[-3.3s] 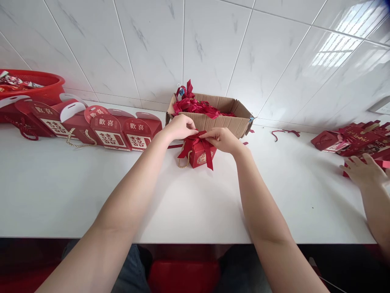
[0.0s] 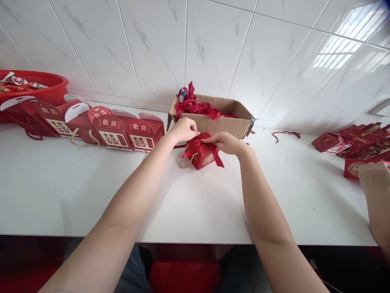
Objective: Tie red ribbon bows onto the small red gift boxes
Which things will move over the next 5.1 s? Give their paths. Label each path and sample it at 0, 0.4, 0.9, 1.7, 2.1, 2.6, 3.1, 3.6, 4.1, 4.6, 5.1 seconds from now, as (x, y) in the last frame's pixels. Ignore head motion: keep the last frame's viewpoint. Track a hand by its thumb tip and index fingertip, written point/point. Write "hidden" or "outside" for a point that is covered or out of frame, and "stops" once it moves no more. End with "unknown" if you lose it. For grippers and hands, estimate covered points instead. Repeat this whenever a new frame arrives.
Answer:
red satin ribbon bow: (200, 141) (200, 141) (199, 141) (201, 140) (203, 140) (209, 141) (212, 142) (212, 141) (204, 140) stops
left hand: (199, 134)/(195, 135) (200, 134)/(196, 135) (198, 133)/(194, 135) (199, 133)/(194, 134) (201, 133)/(197, 129) (208, 140)/(207, 139) (209, 141)/(207, 142) (209, 142)/(207, 142) (202, 123)/(197, 128) (195, 137)/(200, 135) (198, 136)/(202, 133)
right hand: (215, 143)/(200, 142) (215, 145)/(199, 146) (213, 143)/(200, 139) (215, 138)/(205, 140) (214, 131)/(210, 131) (214, 137)/(216, 139) (216, 136)/(221, 141) (219, 136)/(221, 140) (219, 129)/(215, 131) (212, 137)/(204, 136) (211, 139)/(202, 139)

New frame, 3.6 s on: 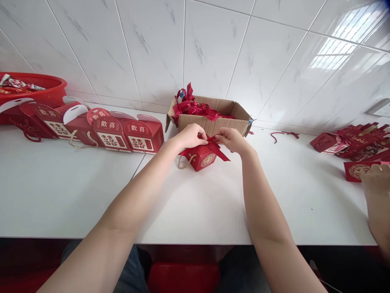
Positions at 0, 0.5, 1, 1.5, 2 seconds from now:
red satin ribbon bow: (210, 142) (203, 141) stops
left hand: (208, 143)/(206, 143) (201, 124)/(196, 129) (193, 138)/(198, 136) stops
right hand: (218, 137)/(220, 141) (218, 130)/(214, 132) (210, 138)/(202, 137) (210, 140)/(201, 140) (208, 140)/(200, 141)

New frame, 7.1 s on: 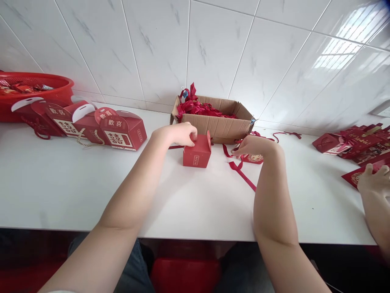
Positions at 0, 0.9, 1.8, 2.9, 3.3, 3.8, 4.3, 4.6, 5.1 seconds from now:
long red satin ribbon: (239, 168) (235, 168) (230, 167) (225, 163) (218, 155) (218, 155) (219, 156) stops
left hand: (192, 148)/(193, 144) (214, 133)/(199, 143) (207, 146)/(204, 139) (206, 139)/(206, 139) (206, 127)/(206, 128) (205, 129)/(203, 127) (200, 134)/(200, 130) (201, 135)/(200, 131) (202, 132)/(202, 134)
right hand: (236, 156)/(242, 158) (225, 144)/(230, 141) (222, 147)/(222, 146) (214, 143)/(213, 143) (210, 127)/(210, 132) (207, 130)/(208, 136) (205, 134)/(206, 138) (205, 135)/(206, 139) (203, 134)/(203, 138)

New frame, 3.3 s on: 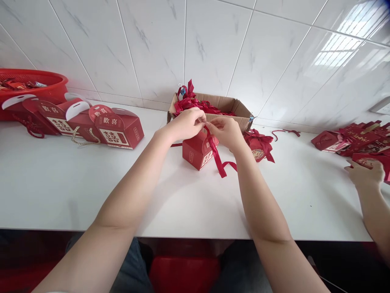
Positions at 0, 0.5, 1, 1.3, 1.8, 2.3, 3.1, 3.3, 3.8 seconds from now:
small red gift box with double-happiness panel: (199, 151) (199, 151) (201, 152) (201, 152) (201, 153) (201, 153) (202, 157) (201, 159) (206, 159)
long red satin ribbon: (216, 153) (216, 153) (217, 155) (217, 155) (218, 156) (212, 151) (204, 134) (205, 134) (211, 122)
left hand: (203, 124)/(203, 126) (202, 127)/(200, 125) (198, 132)/(197, 128) (199, 133)/(198, 129) (200, 130)/(199, 132) (195, 103)/(194, 107) (195, 82)/(189, 90) (193, 84)/(186, 91) (195, 101)/(196, 108)
right hand: (207, 125)/(207, 129) (205, 128)/(206, 134) (203, 132)/(204, 136) (203, 133)/(204, 137) (200, 132)/(201, 136) (210, 126)/(204, 121) (199, 145)/(204, 145) (196, 141)/(208, 146) (223, 106)/(217, 120)

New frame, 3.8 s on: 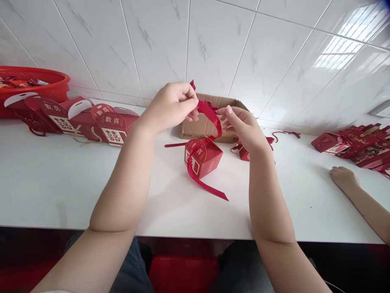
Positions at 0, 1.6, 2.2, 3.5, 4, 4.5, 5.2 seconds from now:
long red satin ribbon: (213, 122) (236, 126) (235, 121) (214, 110) (215, 107) (219, 105) (219, 105)
left hand: (198, 102)/(198, 108) (198, 123)/(194, 119) (201, 93)/(207, 91) (220, 98)/(217, 97) (222, 96)/(216, 94) (230, 91)/(221, 96) (229, 93)/(220, 97)
right hand: (226, 106)/(219, 120) (279, 91)/(268, 102) (256, 95)/(259, 99) (218, 111)/(218, 112) (218, 110)/(216, 113) (217, 109)/(219, 115) (220, 107)/(221, 114)

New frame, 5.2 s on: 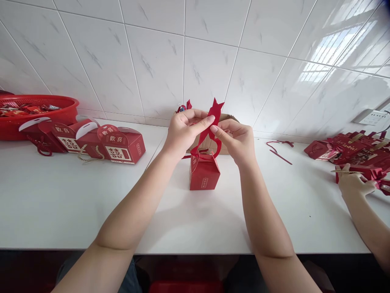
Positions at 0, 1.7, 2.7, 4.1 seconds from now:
small red gift box with double-happiness panel: (204, 172) hidden (211, 180) (212, 181)
long red satin ribbon: (211, 126) (233, 130) stops
right hand: (212, 128)/(213, 133) (240, 113)/(238, 119) (240, 113)/(238, 122) (242, 114)/(242, 121)

